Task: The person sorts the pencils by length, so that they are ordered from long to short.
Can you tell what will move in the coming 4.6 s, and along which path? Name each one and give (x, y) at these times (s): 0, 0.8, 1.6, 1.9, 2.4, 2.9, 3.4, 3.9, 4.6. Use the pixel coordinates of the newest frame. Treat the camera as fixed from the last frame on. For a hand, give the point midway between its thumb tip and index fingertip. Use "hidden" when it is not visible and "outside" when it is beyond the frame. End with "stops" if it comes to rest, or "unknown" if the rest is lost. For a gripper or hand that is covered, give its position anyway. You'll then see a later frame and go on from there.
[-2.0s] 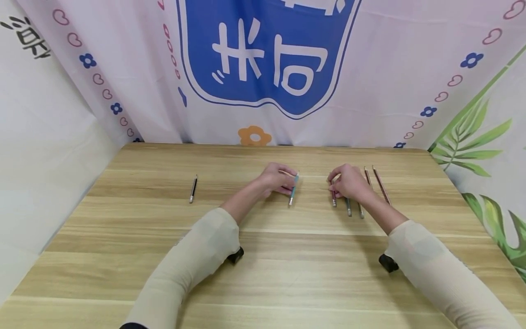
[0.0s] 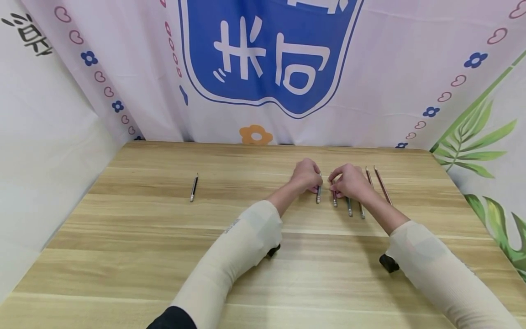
left hand: (312, 180) (314, 181) (309, 182) (300, 180) (283, 179) (262, 175) (242, 176) (227, 172) (204, 171)
right hand: (322, 185) (323, 185) (322, 186) (322, 182) (320, 179) (310, 183) stops

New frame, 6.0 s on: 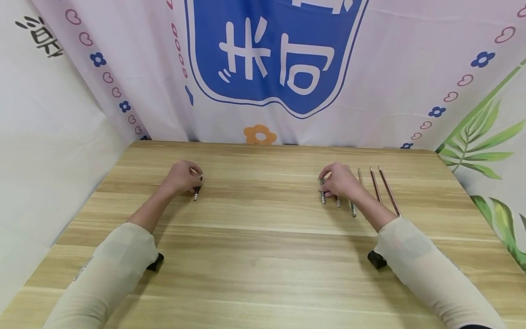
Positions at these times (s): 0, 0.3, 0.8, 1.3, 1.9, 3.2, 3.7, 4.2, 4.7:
short black pencil: (198, 187) (199, 187) (203, 185) (214, 183) (227, 182) (253, 183) (264, 183) (273, 184) (283, 184)
left hand: (196, 179) (196, 179) (201, 178) (212, 175) (224, 174) (250, 173) (260, 174) (269, 175) (278, 176)

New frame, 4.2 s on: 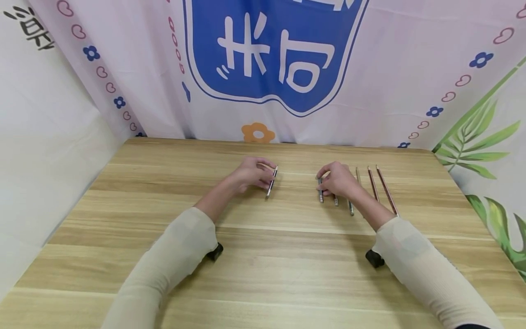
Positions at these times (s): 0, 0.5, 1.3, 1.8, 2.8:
short black pencil: (271, 183) (281, 183) (296, 184) (301, 185) (305, 186)
left hand: (268, 173) (277, 175) (292, 177) (296, 177) (300, 180)

